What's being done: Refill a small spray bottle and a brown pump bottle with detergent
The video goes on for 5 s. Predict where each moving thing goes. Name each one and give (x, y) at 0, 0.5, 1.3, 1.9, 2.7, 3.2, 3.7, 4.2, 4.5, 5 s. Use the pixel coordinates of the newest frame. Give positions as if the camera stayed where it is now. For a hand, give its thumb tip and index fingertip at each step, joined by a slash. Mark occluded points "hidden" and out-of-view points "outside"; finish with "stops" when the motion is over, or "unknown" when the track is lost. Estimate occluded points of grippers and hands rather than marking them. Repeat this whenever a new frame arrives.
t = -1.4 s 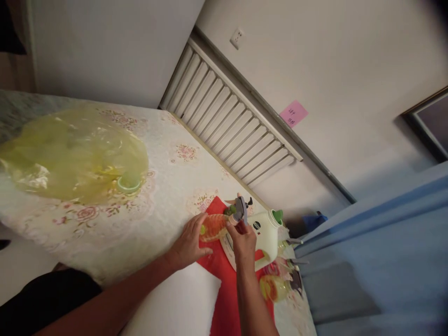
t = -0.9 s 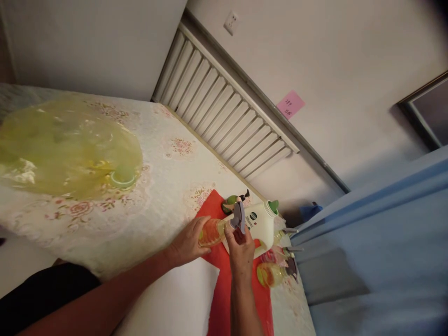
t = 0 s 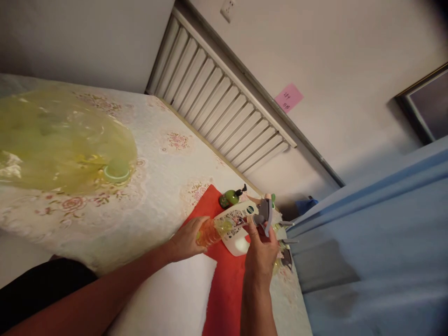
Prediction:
grey trigger spray head with tube: (263, 214) (282, 221) (284, 270) (252, 278) (243, 274) (241, 272) stops
white detergent jug with green spout: (242, 224) (242, 224) (242, 224) (242, 224) (242, 224) (242, 224) (242, 224) (242, 221) (242, 219) (255, 227)
right hand: (251, 219)/(254, 216) (266, 226)/(270, 222) (278, 278)/(279, 275) (256, 285)/(253, 283) (247, 281)/(244, 281) (247, 272)/(248, 269) (262, 246)/(266, 239) unknown

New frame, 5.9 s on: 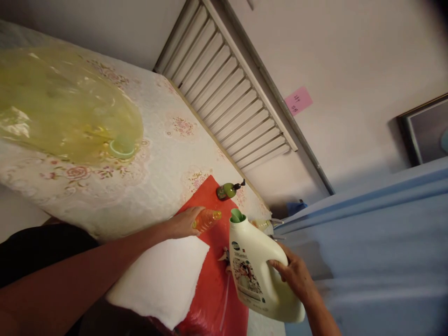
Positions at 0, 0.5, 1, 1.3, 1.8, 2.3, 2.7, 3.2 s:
right hand: (270, 258)/(268, 242) (268, 257)/(265, 239) (270, 255)/(264, 239) (270, 254)/(264, 237) (271, 253)/(266, 237) stops

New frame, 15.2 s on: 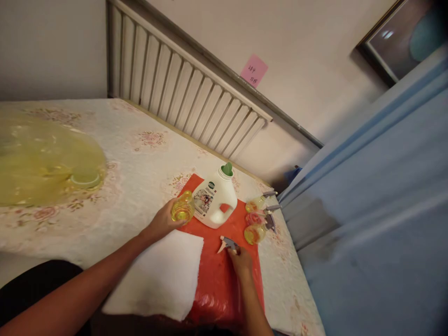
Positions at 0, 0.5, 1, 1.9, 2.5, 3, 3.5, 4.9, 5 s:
small clear yellow spray bottle: (183, 208) (214, 246) (221, 263) stops
grey trigger spray head with tube: (230, 245) (267, 266) (301, 284) (289, 268) (249, 268) (247, 264) (245, 262) (245, 256) (245, 256)
left hand: (186, 218)/(182, 199) (217, 260)/(214, 232) (220, 280)/(221, 249) (221, 282)/(222, 250) (228, 282)/(226, 254) stops
right hand: (231, 247)/(231, 252) (257, 267)/(254, 265) (280, 271)/(279, 263) (271, 257)/(268, 243) (240, 262)/(235, 258) (237, 262)/(237, 257) (234, 261)/(236, 250) (235, 263)/(235, 251) (236, 263)/(234, 254)

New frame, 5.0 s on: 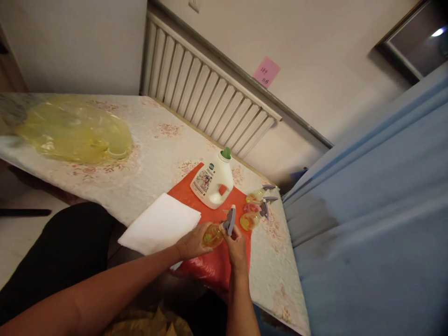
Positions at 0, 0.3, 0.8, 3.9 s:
small clear yellow spray bottle: (213, 235) (212, 236) (214, 235) (244, 190)
grey trigger spray head with tube: (230, 222) (231, 223) (231, 222) (258, 183)
right hand: (222, 228)/(222, 223) (221, 230)/(224, 227) (210, 238)/(218, 228) (225, 175)/(228, 169)

